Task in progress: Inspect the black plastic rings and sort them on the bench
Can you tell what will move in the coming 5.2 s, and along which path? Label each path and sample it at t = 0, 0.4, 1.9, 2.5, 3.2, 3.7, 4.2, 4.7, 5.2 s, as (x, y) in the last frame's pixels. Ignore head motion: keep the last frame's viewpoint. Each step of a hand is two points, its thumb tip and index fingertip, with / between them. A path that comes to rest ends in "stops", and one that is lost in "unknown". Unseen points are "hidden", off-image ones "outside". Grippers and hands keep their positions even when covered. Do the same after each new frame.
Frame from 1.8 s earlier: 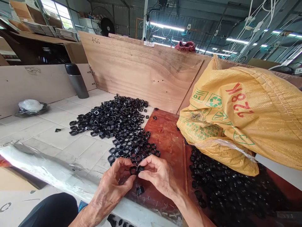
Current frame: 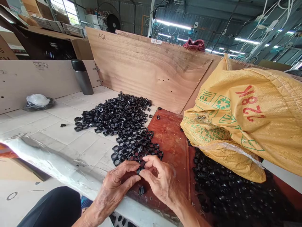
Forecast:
right hand: (143, 171)/(142, 163) (143, 174)/(141, 172) (143, 165)/(143, 178) (140, 172)/(142, 175) (141, 174)/(140, 169) (142, 171)/(140, 170) (140, 169)/(144, 178) (141, 168)/(143, 179) (141, 169)/(141, 176)

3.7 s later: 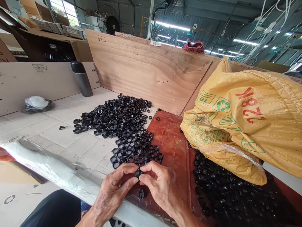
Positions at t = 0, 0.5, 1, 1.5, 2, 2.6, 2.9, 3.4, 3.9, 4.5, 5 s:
black plastic ring: (138, 173) (138, 171) (137, 174) (138, 175) (140, 176) (140, 176) (143, 181) (183, 189) stops
black plastic ring: hidden hidden hidden hidden hidden hidden hidden (139, 167) (146, 174) (141, 171) (140, 169)
small black plastic insert: hidden hidden hidden hidden hidden hidden hidden hidden (159, 162) (150, 167) (148, 165)
left hand: (136, 177)/(137, 172) (134, 176)/(136, 172) (134, 178)/(137, 172) (135, 178)/(138, 172) (137, 177)/(140, 173) (137, 178)/(139, 175) (136, 183)/(144, 181) (138, 176)/(137, 179) (145, 174)/(147, 179) (143, 174)/(142, 167) (141, 172)/(139, 164)
right hand: (141, 175)/(139, 173) (140, 173)/(144, 181) (141, 171)/(142, 183) (140, 172)/(141, 180) (142, 173)/(142, 176) (142, 172)/(141, 174) (141, 171)/(144, 179) (150, 177)/(148, 172) (162, 169)/(162, 163) (149, 173)/(149, 165) (148, 169)/(148, 162)

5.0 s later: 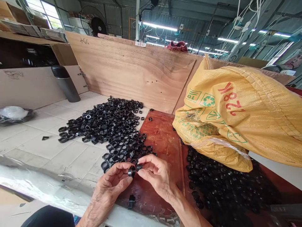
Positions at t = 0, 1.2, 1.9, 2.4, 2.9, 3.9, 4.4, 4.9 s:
black plastic ring: (131, 172) (132, 171) (136, 179) (159, 205) stops
left hand: (132, 175)/(130, 167) (131, 177)/(131, 171) (134, 182)/(136, 179) (131, 172)/(131, 173) (129, 172)/(132, 174) (132, 177)/(134, 170) stops
right hand: (139, 172)/(139, 164) (136, 174)/(142, 185) (139, 175)/(139, 179) (148, 169)/(145, 160) (144, 169)/(143, 164) (136, 174)/(136, 170) (135, 172)/(135, 171) (138, 171)/(139, 177)

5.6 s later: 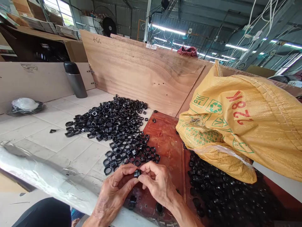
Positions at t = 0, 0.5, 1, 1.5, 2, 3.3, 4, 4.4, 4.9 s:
black plastic ring: (137, 173) (161, 195) (161, 195) (161, 195) (161, 195) hidden hidden hidden hidden
black plastic ring: hidden (138, 163) (135, 172) (135, 169) (138, 172) stops
small black plastic insert: hidden (154, 163) (150, 165) (144, 167) (146, 170) hidden hidden hidden hidden
left hand: (136, 177)/(136, 173) (138, 170)/(138, 167) (135, 173)/(136, 169) (136, 170)/(138, 165) (140, 174)/(139, 168) stops
right hand: (140, 177)/(139, 174) (154, 167)/(153, 159) (148, 168)/(148, 165) (145, 168)/(146, 163) (143, 173)/(145, 169) (142, 171)/(142, 179) (142, 172)/(140, 175) (142, 172)/(141, 176) (140, 176)/(141, 175)

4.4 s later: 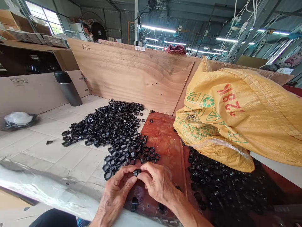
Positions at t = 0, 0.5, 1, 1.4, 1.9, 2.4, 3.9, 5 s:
black plastic ring: (136, 172) (136, 173) (137, 173) (137, 173) (142, 178) (143, 184) (148, 192) (148, 192)
left hand: (137, 176)/(137, 169) (137, 175)/(137, 171) (139, 176)/(140, 172) (138, 175)/(139, 171) (139, 181)/(142, 175) (143, 185)/(142, 185) (139, 173)/(137, 168) (137, 174)/(138, 171)
right hand: (141, 173)/(140, 177) (139, 177)/(140, 176) (141, 171)/(140, 175) (140, 172)/(139, 174) (140, 172)/(143, 178) (142, 174)/(143, 177) (140, 173)/(140, 165) (141, 174)/(138, 169)

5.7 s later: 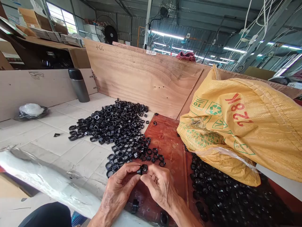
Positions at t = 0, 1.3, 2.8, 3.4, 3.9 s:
right hand: (141, 176)/(143, 181) (145, 173)/(142, 170) (146, 173)/(141, 170) (146, 174)/(143, 170) (144, 174)/(144, 170)

